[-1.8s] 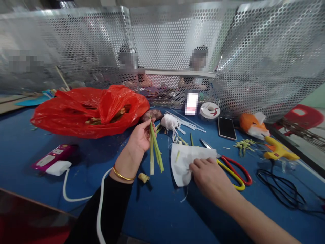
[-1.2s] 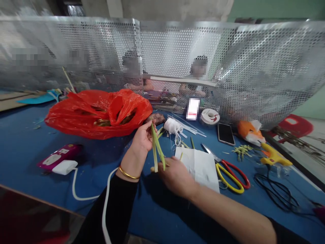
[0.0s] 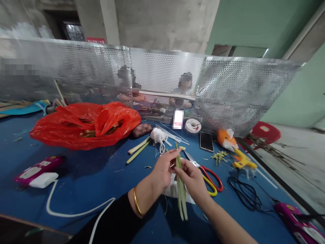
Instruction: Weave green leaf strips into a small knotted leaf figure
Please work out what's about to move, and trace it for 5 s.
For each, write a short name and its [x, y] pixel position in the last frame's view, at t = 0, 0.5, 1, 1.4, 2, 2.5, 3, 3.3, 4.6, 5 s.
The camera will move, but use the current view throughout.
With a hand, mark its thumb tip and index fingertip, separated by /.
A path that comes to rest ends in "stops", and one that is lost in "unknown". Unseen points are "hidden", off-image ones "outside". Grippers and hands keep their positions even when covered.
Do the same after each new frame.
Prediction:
green leaf strip bundle: [180, 182] [191, 188] [189, 187] [189, 187] [200, 165] [209, 160] [199, 165] [177, 162] [174, 162] [178, 165]
left hand: [179, 149]/[179, 150] [179, 165]/[185, 155] [179, 167]/[184, 156] [179, 167]/[183, 155] [183, 170]/[187, 162] [178, 155]/[183, 160] [187, 179]/[193, 169] [186, 168]/[187, 169] [176, 153]/[179, 154] [184, 157]/[188, 165]
right hand: [174, 166]/[174, 167] [180, 164]/[177, 170] [178, 166]/[175, 174] [179, 163]/[176, 173] [183, 163]/[182, 163] [191, 159]/[189, 162] [182, 166]/[181, 170] [184, 165]/[183, 164] [183, 167]/[182, 167] [183, 167]/[178, 166]

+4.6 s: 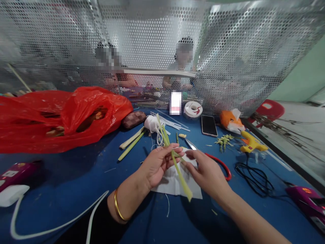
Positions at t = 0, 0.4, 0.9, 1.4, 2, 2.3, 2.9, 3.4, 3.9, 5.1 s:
green leaf strip bundle: [173, 156] [179, 160] [181, 161] [185, 159] [184, 160] [176, 154] [173, 152] [176, 155] [185, 161] [180, 159]
left hand: [175, 145]/[178, 145] [186, 150]/[191, 158] [193, 170]/[192, 174] [188, 168]/[194, 168] [194, 167]/[193, 170] [183, 153]/[187, 155] [174, 147]/[180, 148] [180, 150]/[184, 152] [192, 164]/[195, 168] [187, 157]/[189, 158]
right hand: [185, 161]/[184, 160] [186, 162]/[179, 162] [186, 157]/[191, 166] [189, 155]/[194, 165] [187, 156]/[191, 165] [186, 156]/[187, 157] [182, 163]/[185, 168] [184, 159]/[183, 156] [187, 154]/[190, 161] [195, 150]/[196, 156]

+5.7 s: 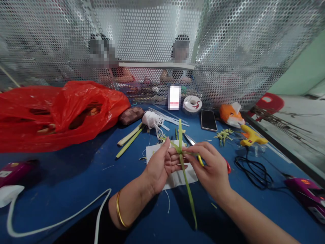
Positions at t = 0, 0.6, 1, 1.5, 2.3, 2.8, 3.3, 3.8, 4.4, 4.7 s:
green leaf strip bundle: [180, 152] [185, 158] [185, 158] [178, 157] [172, 151] [169, 147] stops
left hand: [169, 138]/[190, 150] [194, 174]/[194, 171] [192, 167]/[188, 172] [186, 152]/[188, 156] [176, 146]/[181, 150] [176, 143]/[178, 147] [173, 142]/[178, 144] stops
right hand: [190, 153]/[186, 151] [184, 158]/[184, 156] [185, 159]/[183, 151] [179, 177]/[171, 176] [176, 179]/[168, 174] [179, 174]/[169, 167] [178, 176]/[169, 169] [176, 176]/[168, 168] [178, 178]/[171, 175] [171, 185]/[165, 180]

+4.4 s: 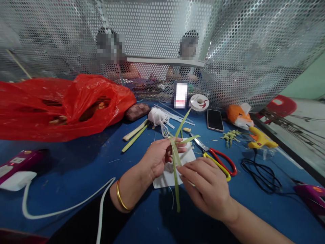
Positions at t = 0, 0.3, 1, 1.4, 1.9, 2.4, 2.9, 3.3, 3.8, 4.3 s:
left hand: [176, 139]/[182, 141] [178, 141]/[184, 142] [183, 142]/[186, 143] [180, 142]/[186, 143] [181, 141]/[188, 144] [180, 140]/[185, 142] [177, 139]/[182, 140] stops
right hand: [184, 174]/[177, 171] [177, 181]/[170, 176] [177, 177]/[170, 170] [176, 173]/[172, 169] [178, 174]/[171, 170] [181, 174]/[176, 171] [186, 160]/[185, 160] [188, 161]/[184, 162] [183, 163]/[180, 162] [181, 163]/[179, 163]

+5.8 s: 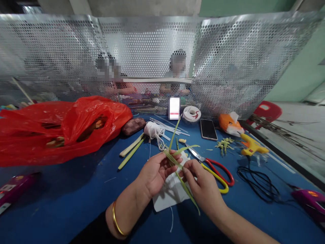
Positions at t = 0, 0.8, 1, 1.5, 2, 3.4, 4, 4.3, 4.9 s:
green leaf strip bundle: [172, 158] [163, 158] [159, 156] [150, 163] [150, 161] [153, 165] [152, 159] [169, 162] [169, 165]
left hand: [170, 152]/[174, 152] [163, 152]/[166, 152] [156, 152]/[160, 151] [151, 160]/[152, 159] [151, 158]/[153, 158] [152, 158]/[155, 159] [152, 153]/[155, 153] [167, 156]/[171, 155] [168, 158]/[171, 158]
right hand: [184, 169]/[185, 175] [185, 169]/[184, 171] [177, 140]/[175, 142] [131, 117]/[132, 114] [134, 117]/[135, 114] unknown

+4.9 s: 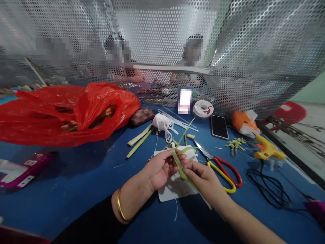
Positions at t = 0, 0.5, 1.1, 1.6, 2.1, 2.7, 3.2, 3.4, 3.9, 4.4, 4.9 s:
green leaf strip bundle: [177, 159] [176, 160] [178, 159] [181, 162] [181, 162] [181, 161] [177, 159] [179, 161] [180, 162] [184, 165] [176, 157]
left hand: [176, 152]/[180, 152] [177, 154]/[181, 153] [181, 155]/[185, 156] [182, 158]/[187, 161] [182, 158]/[186, 160] [181, 155]/[185, 156] [177, 152]/[182, 154] [180, 156]/[186, 159] [179, 155]/[185, 159] [185, 156]/[192, 163] [176, 150]/[181, 155]
right hand: [184, 169]/[185, 177] [183, 177]/[179, 177] [185, 173]/[184, 175] [187, 173]/[184, 176] [195, 167]/[192, 169] [186, 161]/[189, 168] [194, 164]/[192, 168] [195, 165]/[193, 169] [188, 160]/[192, 170] [183, 164]/[185, 171] [184, 166]/[188, 177]

